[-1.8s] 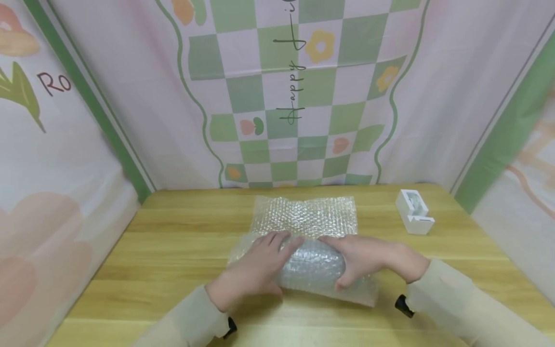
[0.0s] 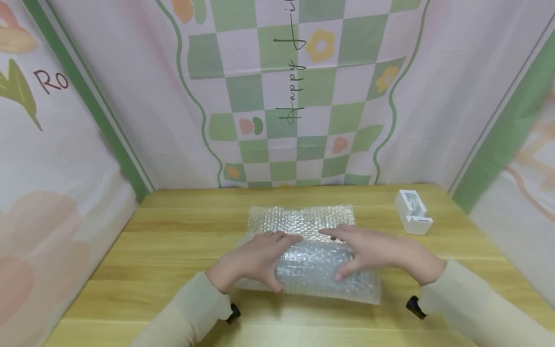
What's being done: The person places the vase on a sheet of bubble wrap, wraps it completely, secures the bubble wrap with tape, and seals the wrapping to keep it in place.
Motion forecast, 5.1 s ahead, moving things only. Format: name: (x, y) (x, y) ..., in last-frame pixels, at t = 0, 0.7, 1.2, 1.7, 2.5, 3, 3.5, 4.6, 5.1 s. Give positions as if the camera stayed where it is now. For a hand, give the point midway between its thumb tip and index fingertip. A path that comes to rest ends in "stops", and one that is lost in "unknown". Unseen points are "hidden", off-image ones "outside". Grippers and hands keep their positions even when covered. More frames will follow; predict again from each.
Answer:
right hand: (338, 253) (339, 263) (338, 262) (337, 261) (339, 252) (339, 255) (340, 262) stops

